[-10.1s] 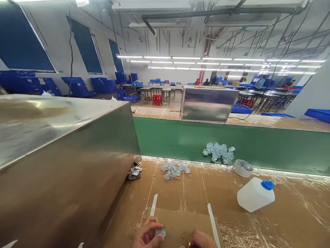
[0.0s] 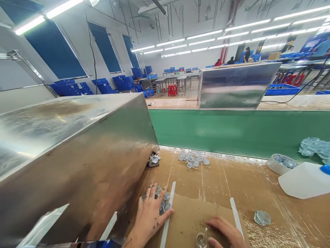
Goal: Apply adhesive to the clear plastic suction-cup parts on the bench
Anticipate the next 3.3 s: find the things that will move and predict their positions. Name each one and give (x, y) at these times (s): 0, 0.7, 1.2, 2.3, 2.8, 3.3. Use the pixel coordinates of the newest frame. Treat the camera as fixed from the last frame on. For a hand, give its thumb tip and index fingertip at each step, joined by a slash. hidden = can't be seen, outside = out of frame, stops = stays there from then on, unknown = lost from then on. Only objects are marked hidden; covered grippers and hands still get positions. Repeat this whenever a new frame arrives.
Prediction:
clear suction cup: hidden hidden (155, 201) (195, 228) (188, 222) (182, 216)
thin glue applicator stick: hidden hidden hidden (202, 221) (204, 233) (204, 233)
left hand: (167, 210)/(166, 189) (148, 198)/(152, 187) (153, 201)/(155, 196) (195, 234)/(198, 222) unknown

